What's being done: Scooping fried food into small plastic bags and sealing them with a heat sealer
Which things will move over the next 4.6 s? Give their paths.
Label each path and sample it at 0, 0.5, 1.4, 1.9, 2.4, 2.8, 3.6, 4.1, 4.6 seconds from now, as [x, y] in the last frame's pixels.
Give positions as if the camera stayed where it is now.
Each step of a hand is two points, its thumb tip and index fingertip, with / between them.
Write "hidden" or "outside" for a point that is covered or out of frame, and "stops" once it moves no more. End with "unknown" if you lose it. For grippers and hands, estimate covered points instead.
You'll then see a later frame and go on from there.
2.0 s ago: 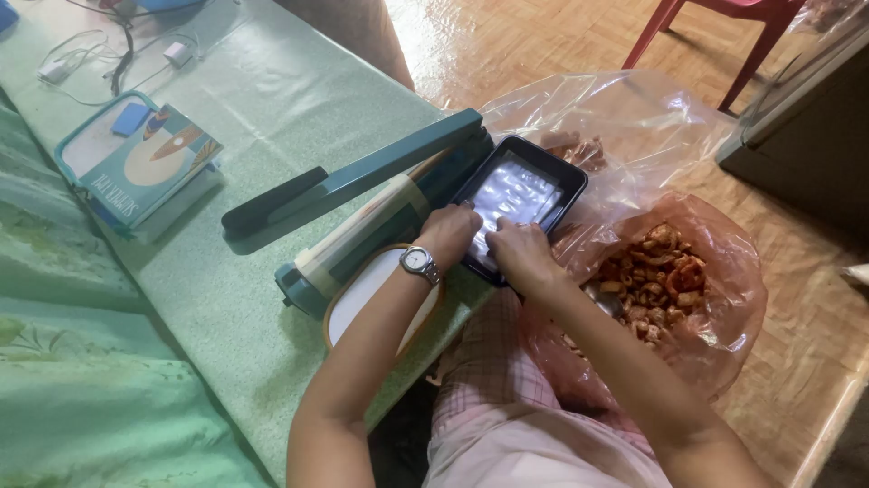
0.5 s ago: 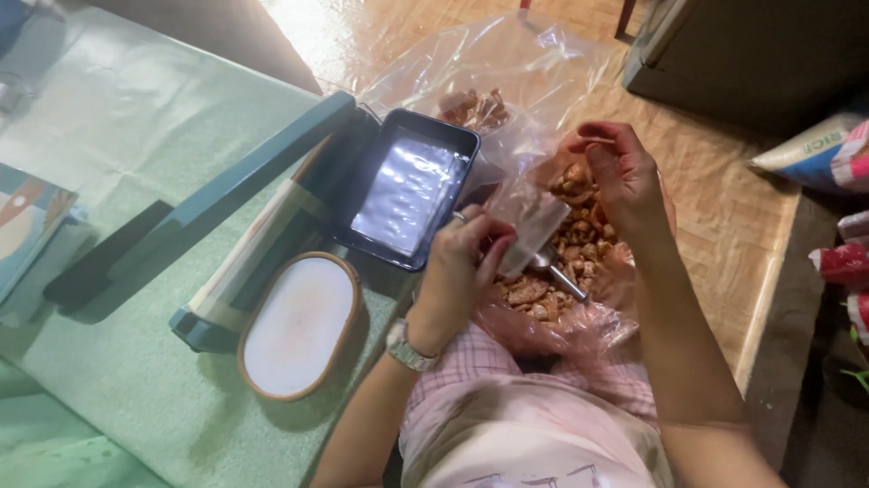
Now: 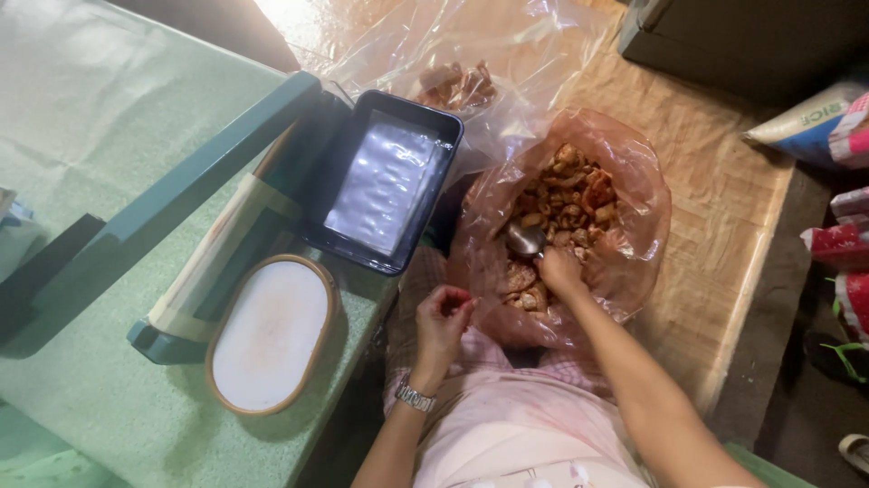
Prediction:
metal scoop: [525, 243] [522, 237] [527, 262] [546, 266] [613, 262] [603, 257] [597, 255] [547, 258] [542, 281]
small clear plastic bag: [470, 275] [444, 273] [432, 271] [450, 264] [535, 248] [551, 258] [551, 259] [514, 255] [542, 250]
left hand: [477, 304]/[469, 300] [447, 293]/[446, 291] [445, 293]/[440, 285] [459, 284]/[455, 281] [540, 258]/[540, 249] [557, 253]/[558, 244] [546, 245]/[546, 240] [511, 237]/[508, 231] [531, 264]/[527, 203]
right hand: [539, 264]/[547, 262] [544, 240]/[541, 235] [539, 275]/[535, 269] [582, 285]/[573, 272] [665, 286]/[656, 257] [656, 276]/[660, 260] [649, 261]/[643, 271] [582, 285]/[574, 252] [556, 261]/[559, 258]

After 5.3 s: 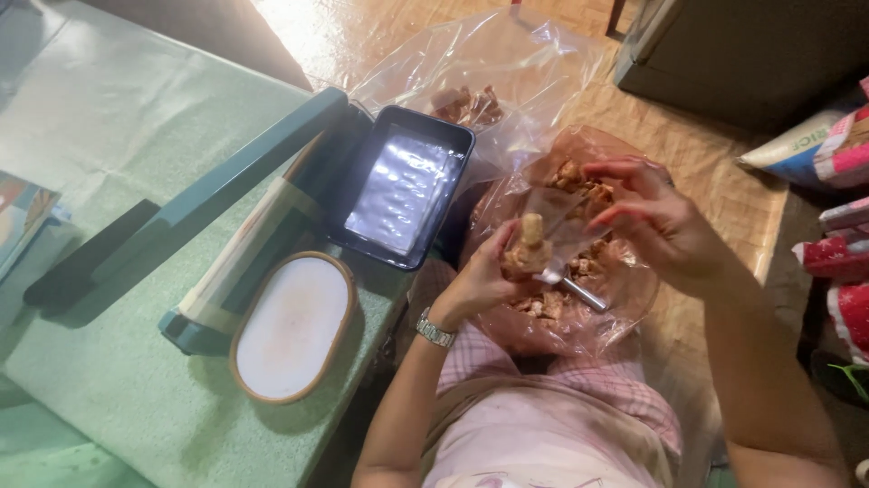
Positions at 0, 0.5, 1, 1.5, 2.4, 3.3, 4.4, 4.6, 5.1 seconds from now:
small clear plastic bag: [532, 241] [538, 237] [515, 243] [526, 240] [482, 251] [247, 309] [195, 329] [170, 343] [162, 349]
left hand: [543, 293]/[537, 224] [512, 265]/[503, 214] [505, 246]/[489, 212] [530, 261]/[500, 219] [476, 260]/[507, 228] [226, 411]/[202, 321] [215, 360]/[177, 323] [175, 385]/[160, 321] [160, 343]/[154, 340]
right hand: [617, 217]/[589, 237] [578, 245]/[568, 224] [544, 253]/[559, 253] [545, 265]/[544, 248] [617, 197]/[608, 143] [322, 338]/[315, 261] [245, 292]/[239, 305] [218, 309]/[190, 307] [186, 313]/[181, 316]

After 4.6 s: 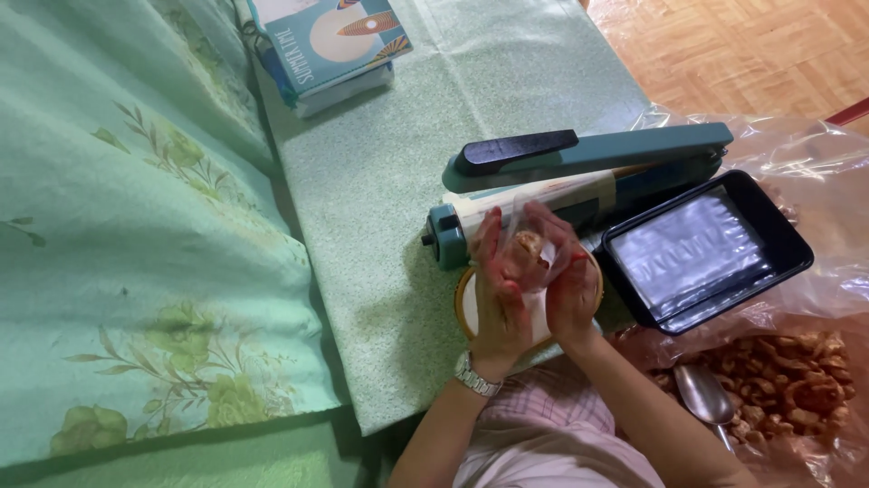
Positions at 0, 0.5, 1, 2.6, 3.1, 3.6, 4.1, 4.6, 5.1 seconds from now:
small clear plastic bag: [527, 249] [527, 252] [532, 312] [512, 230] [512, 230] [512, 230] [527, 259] stops
teal heat sealer arm with black grip: [592, 152] [592, 152] [592, 152] [582, 175] [565, 169] [570, 168] [578, 175] [583, 178] [583, 164]
left hand: [513, 288]/[501, 214] [518, 242]/[513, 235] [516, 271]/[494, 280] [446, 171]/[476, 169] [430, 111]/[436, 88] [457, 135]/[421, 94] [492, 139]/[462, 110] [500, 141]/[470, 116] [538, 112]/[500, 78]
right hand: [586, 255]/[526, 222] [550, 234]/[538, 231] [589, 269]/[589, 259] [457, 119]/[451, 89] [447, 169]/[441, 156] [454, 148]/[445, 142] [545, 273]/[529, 250] [520, 250]/[521, 240] [527, 269]/[519, 243]

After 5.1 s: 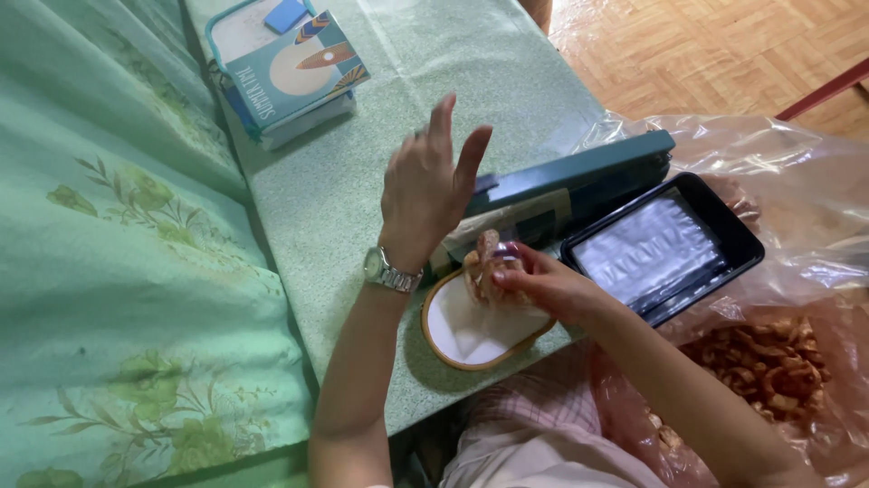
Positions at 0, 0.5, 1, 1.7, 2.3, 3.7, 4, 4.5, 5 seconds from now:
metal scoop: hidden [697, 402] [697, 402] [705, 405] [710, 406] [788, 373] [820, 389] [713, 389] [683, 384]
small clear plastic bag: [494, 271] [651, 323] outside hidden hidden hidden hidden hidden hidden
small clear plastic bag: hidden hidden hidden [660, 271] [800, 399] [683, 414] [671, 392] [640, 379] [640, 377]
left hand: [489, 136]/[455, 102] [593, 338]/[564, 259] [791, 373]/[785, 305] [626, 277]/[623, 282] [764, 415]/[783, 415] [673, 421]/[675, 418] [657, 408]/[660, 404] [635, 396]/[633, 389] [631, 397]/[633, 389]
right hand: [500, 279]/[494, 253] [618, 358]/[625, 299] [842, 424]/[846, 427] [774, 338]/[810, 319] [728, 442]/[720, 448] [794, 426]/[797, 400] [838, 429]/[828, 429] [744, 428]/[724, 401] [704, 407]/[693, 394]

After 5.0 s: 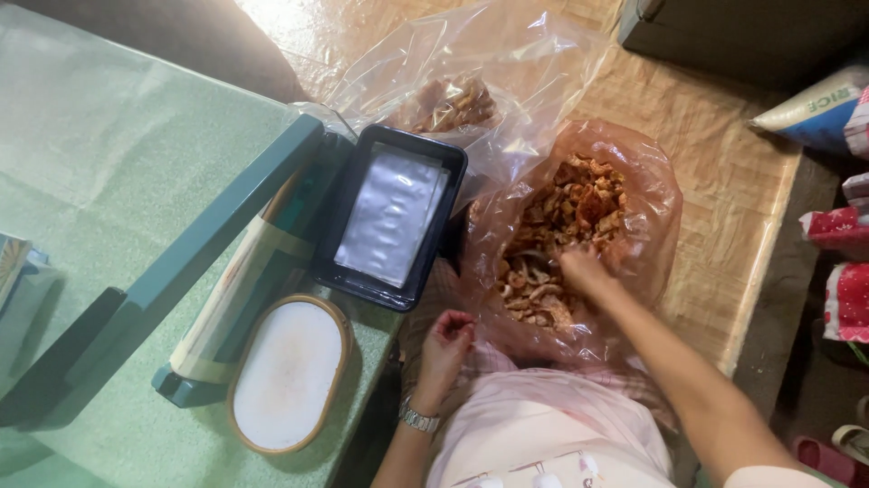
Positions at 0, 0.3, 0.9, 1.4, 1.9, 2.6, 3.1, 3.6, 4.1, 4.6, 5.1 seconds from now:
metal scoop: [540, 258] [538, 274] [532, 280] [537, 286] [561, 272] [578, 254] [584, 249] [617, 271] [650, 271] [663, 266] [705, 269]
small clear plastic bag: [470, 306] [463, 304] [468, 300] [469, 295] [490, 289] [532, 280] [525, 276] [536, 264] [556, 262] [568, 265] [568, 261]
left hand: [474, 328]/[471, 320] [470, 323]/[466, 316] [475, 322]/[470, 316] [477, 316]/[472, 308] [497, 309]/[494, 305] [534, 293]/[530, 259] [522, 283]/[518, 260] [534, 257]/[535, 250] [557, 248]/[563, 242] stops
right hand: [567, 261]/[556, 256] [571, 286]/[566, 276] [559, 288]/[553, 276] [568, 291]/[569, 282] [595, 294]/[590, 277] [601, 289]/[598, 269] [601, 284]/[603, 265] [645, 296]/[632, 277] [647, 286]/[644, 270] [647, 263]/[652, 276] [653, 258]/[653, 271]

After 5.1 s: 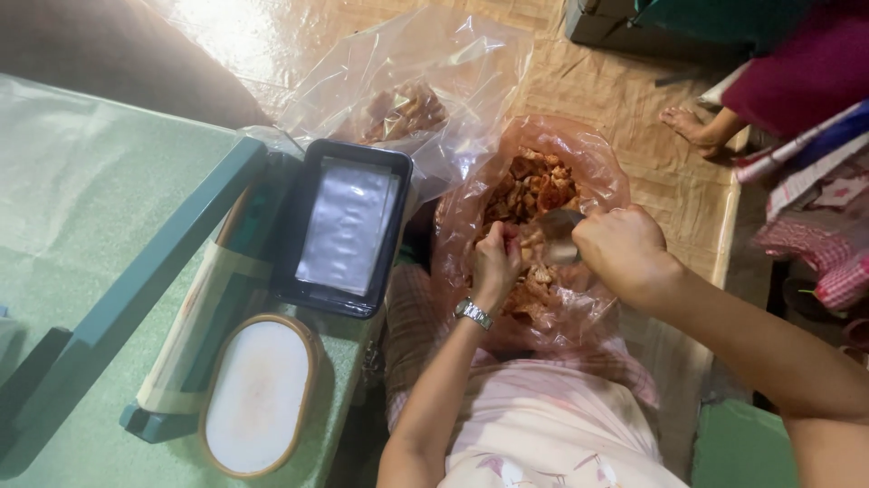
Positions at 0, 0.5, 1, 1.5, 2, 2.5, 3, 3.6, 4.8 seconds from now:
metal scoop: [558, 236] [530, 240] [507, 228] [488, 239] [488, 239] [488, 239] [488, 239] [488, 239] hidden
small clear plastic bag: [525, 252] [482, 254] [471, 261] [471, 255] [489, 263] [486, 267] [485, 268] [452, 241] [459, 266]
pale piece of fried food: hidden hidden hidden [511, 236] [490, 252] [487, 253] [485, 254] [447, 232] [455, 266]
left hand: [517, 241]/[517, 236] [470, 236]/[468, 232] [455, 246]/[454, 243] [457, 243]/[454, 239] [483, 240]/[479, 237] [481, 243]/[477, 240] [455, 264]/[504, 246] [491, 281]/[467, 238] [476, 285]/[445, 249]
right hand: [596, 239]/[599, 251] [588, 248]/[581, 250] [520, 264]/[514, 252] [525, 241]/[526, 231] [502, 250]/[491, 255] [502, 262]/[498, 252] [484, 231]/[493, 235] [511, 243]/[506, 233] [484, 271]/[488, 262]

